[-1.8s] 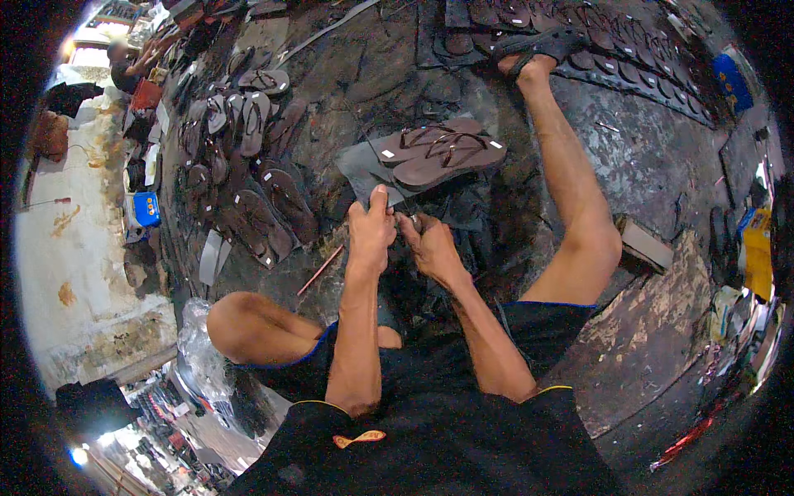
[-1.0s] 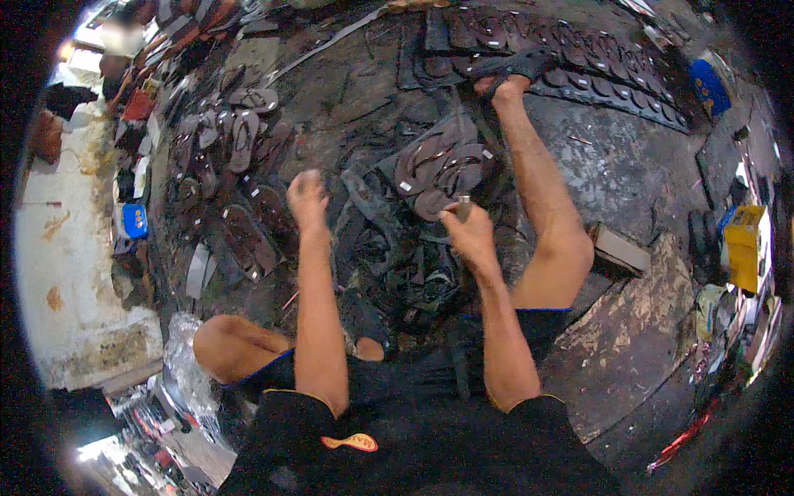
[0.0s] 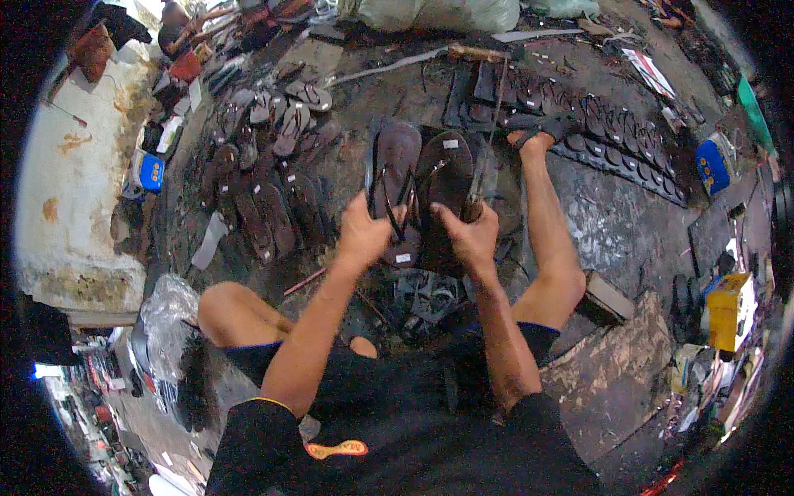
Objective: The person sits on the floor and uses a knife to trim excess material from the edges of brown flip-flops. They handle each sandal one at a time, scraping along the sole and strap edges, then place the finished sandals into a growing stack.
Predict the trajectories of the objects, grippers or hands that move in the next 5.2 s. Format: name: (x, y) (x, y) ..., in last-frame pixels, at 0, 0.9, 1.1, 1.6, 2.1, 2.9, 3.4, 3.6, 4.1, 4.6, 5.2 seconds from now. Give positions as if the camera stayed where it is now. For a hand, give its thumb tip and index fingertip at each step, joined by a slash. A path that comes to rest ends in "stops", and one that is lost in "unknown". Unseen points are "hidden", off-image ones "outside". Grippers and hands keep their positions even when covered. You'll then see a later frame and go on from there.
long knife: (489, 146) (434, 289) (427, 283) (427, 260) (412, 223) (384, 159) (456, 161) (445, 202) (385, 315) (311, 269) (420, 194)
brown flip-flop: (395, 186) (380, 224) (383, 221) (384, 222) (388, 225) (308, 237) (386, 308) (321, 353) (321, 351) (314, 335) (323, 185)
brown flip-flop: (444, 192) (420, 216) (421, 211) (421, 210) (425, 209) (465, 231) stops
left hand: (397, 214)/(388, 202) (392, 230)/(402, 261) (396, 233)/(401, 256) (400, 238)/(402, 255) (401, 236)/(403, 257) (308, 286)/(327, 290) (382, 253)/(368, 229) (306, 266)/(321, 258) (310, 290)/(326, 284) (325, 294)/(330, 284) (342, 165)/(336, 157)
right hand: (436, 206)/(448, 202) (430, 316)/(441, 322) (426, 310)/(439, 320) (425, 262)/(435, 271) (412, 259)/(412, 246) (371, 182)/(369, 204) (397, 259)/(410, 237) (452, 297)/(445, 280) (432, 366)/(439, 355) (371, 268)/(364, 251) (415, 222)/(415, 212)

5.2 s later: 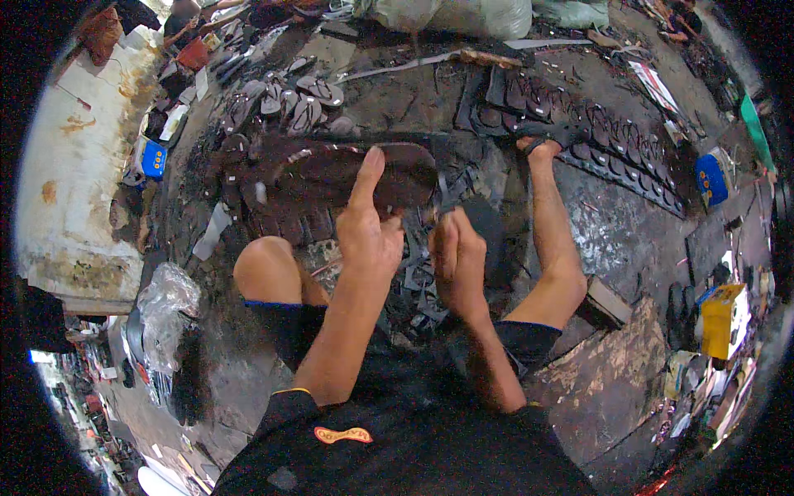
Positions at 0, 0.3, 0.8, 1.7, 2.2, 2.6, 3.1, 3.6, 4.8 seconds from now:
long knife: (442, 192) (428, 260) (380, 251) (356, 255) (413, 153) (452, 305) (399, 327) (313, 261) (396, 301)
brown flip-flop: (347, 177) (342, 222) (342, 254) (335, 254) (368, 261) (354, 336) (353, 341) (352, 315) (321, 260)
left hand: (370, 159)/(361, 151) (354, 207)/(363, 200) (376, 274)/(378, 265) (347, 269)/(345, 264) (394, 304)/(357, 267) (331, 262)/(345, 258) (340, 290)/(352, 288) (362, 286)/(367, 284) (358, 298)/(347, 270)
right hand: (436, 220)/(434, 210) (451, 316)/(459, 312) (434, 312)/(443, 305) (398, 288)/(408, 283) (401, 198)/(396, 207) (461, 332)/(449, 323) (447, 371)/(454, 365) (376, 262)/(369, 248) (454, 346)/(464, 337)

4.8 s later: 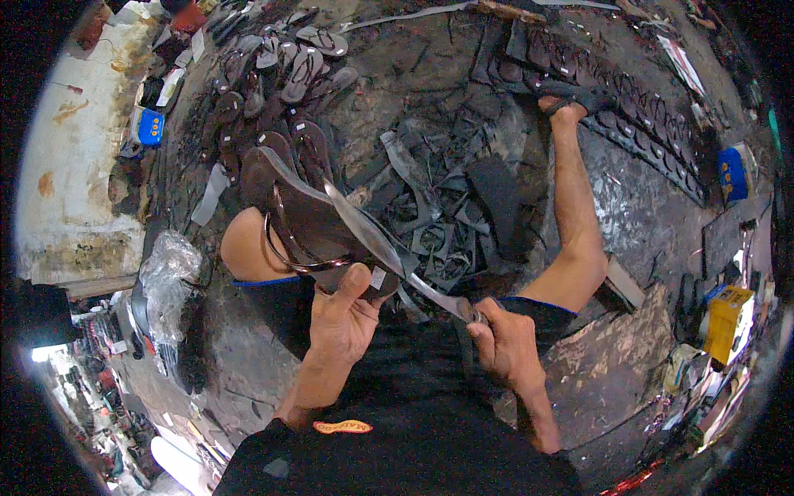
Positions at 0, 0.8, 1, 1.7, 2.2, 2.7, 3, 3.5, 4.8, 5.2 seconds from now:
long knife: (403, 270) (571, 182) (683, 230) (540, 219) (391, 272) (344, 124) (462, 49) (475, 221) (515, 163) (455, 294)
brown flip-flop: (316, 229) (224, 62) (269, 50) stops
brown flip-flop: (498, 202) (498, 202) (498, 202) (366, 180) (347, 207) (339, 220) (362, 226) (355, 313) (269, 85) (352, 200)
left hand: (359, 273)/(348, 239) (286, 117)/(300, 106) (508, 222)/(467, 211) (386, 207)/(395, 198) (348, 236)/(347, 221) (337, 245)/(353, 241) (386, 279)/(361, 239) (335, 233)/(347, 221) (285, 211)/(269, 180) (385, 220)/(381, 195)
right hand: (465, 325)/(476, 313) (570, 219)/(547, 227) (646, 267)/(617, 260) (527, 272)/(512, 261) (443, 339)/(451, 329) (383, 182)/(400, 178) (477, 94)/(471, 101) (484, 308)/(463, 295) (513, 201)/(495, 215) (471, 363)/(474, 354)

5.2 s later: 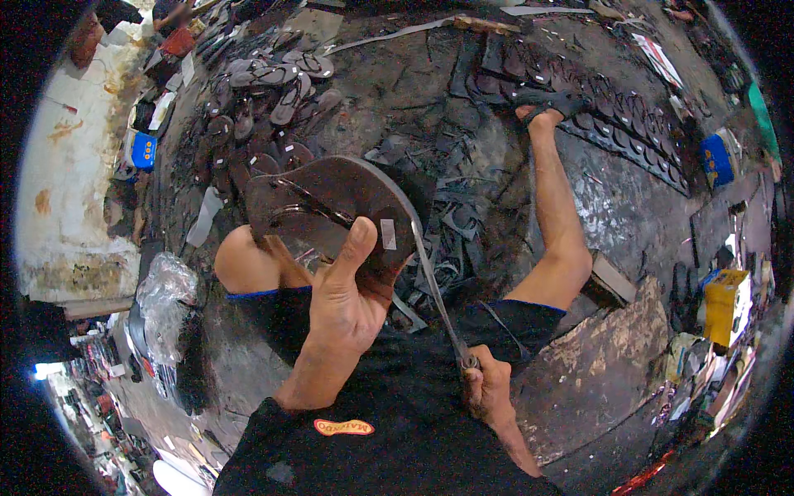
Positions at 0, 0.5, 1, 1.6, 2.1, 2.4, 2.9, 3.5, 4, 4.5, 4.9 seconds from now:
long knife: (439, 301) (384, 239) (388, 272) (338, 230) (443, 134) (426, 279) (357, 279) (384, 134) (425, 251) (565, 222) (654, 322)
brown flip-flop: (333, 213) (337, 248) (332, 263) (333, 276) (369, 286) (320, 337) (323, 333) (294, 242) (335, 228) (216, 142) hidden
left hand: (362, 230)/(358, 208) (392, 299)/(374, 258) (346, 296)/(338, 280) (353, 317)/(335, 291) (372, 316)/(348, 266) (301, 270)/(325, 262) (317, 282)/(319, 263) (322, 213)/(353, 198) (353, 236)/(359, 217) (194, 140)/(228, 119) (262, 168)/(257, 145)
right hand: (460, 366)/(463, 358) (449, 299)/(460, 294) (423, 322)/(426, 316) (378, 276)/(386, 269) (380, 220)/(382, 212) (441, 322)/(432, 312) (432, 313)/(443, 300) (430, 229)/(417, 189) (468, 308)/(476, 301) (560, 252)/(547, 253) (637, 335)/(635, 330)

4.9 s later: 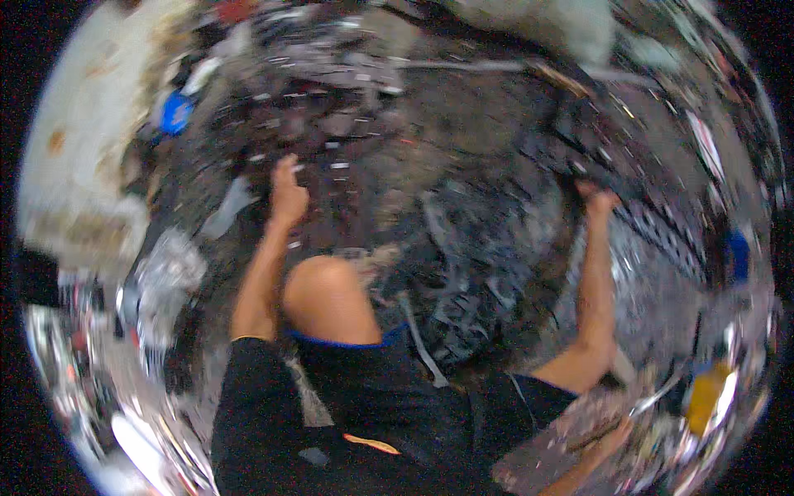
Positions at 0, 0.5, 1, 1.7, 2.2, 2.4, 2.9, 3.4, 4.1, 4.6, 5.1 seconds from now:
long knife: (648, 403) (606, 344) (593, 361) (656, 372) (617, 172) (638, 186) (598, 192) (546, 234) (459, 294) (459, 299) (509, 272)
brown flip-flop: hidden hidden (372, 78) (445, 205) (489, 230) (498, 233) (496, 229) (420, 267) (428, 260) (426, 268) (416, 279)
brown flip-flop: hidden hidden (407, 117) (489, 221) (553, 258) (564, 260) (546, 264) (470, 277) (478, 261) (482, 263) (541, 258)
left hand: (296, 184)/(294, 158) (270, 194)/(269, 172) (334, 95)/(336, 86) (451, 210)/(445, 209) (497, 286)/(485, 254) (500, 284)/(492, 255) (506, 286)/(502, 230) (437, 286)/(439, 289) (450, 274)/(451, 297) (455, 282)/(450, 304) (439, 315)/(437, 326)
right hand: (630, 413)/(629, 407) (597, 368)/(592, 367) (577, 385)/(575, 386) (636, 372)/(648, 365) (548, 270)/(553, 256) (562, 269)/(565, 256) (547, 249)/(542, 254) (524, 277)/(524, 274) (465, 336)/(478, 344) (470, 291)/(466, 292) (429, 238)/(431, 243)

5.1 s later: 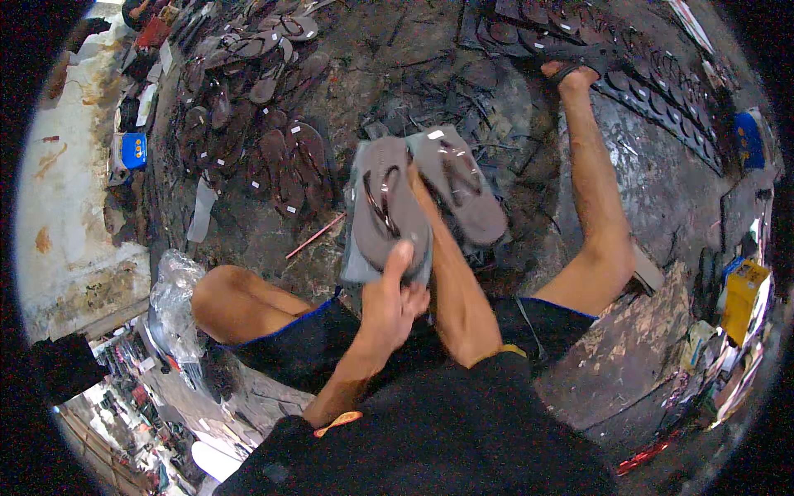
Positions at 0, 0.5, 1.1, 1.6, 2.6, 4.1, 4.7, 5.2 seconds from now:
long knife: (471, 177) (546, 77) (424, 321) (307, 278) (431, 244) (439, 198) (373, 287) (332, 279)
brown flip-flop: (387, 208) (436, 286) (329, 385) (326, 370) (313, 246) (352, 345) (356, 376) (348, 366)
left hand: (400, 246)/(408, 257) (374, 266)/(350, 206) (297, 333)/(321, 293) (336, 343)/(335, 297) (334, 247)/(353, 224) (298, 277)/(320, 259) (341, 336)/(349, 310) (331, 315)/(360, 288)
right hand: (388, 160)/(396, 165) (452, 206)/(461, 193) (469, 382)/(476, 369) (404, 293)/(395, 250) (474, 318)/(483, 303) (446, 331)/(442, 304) (446, 342)/(453, 326) (390, 288)/(350, 235)

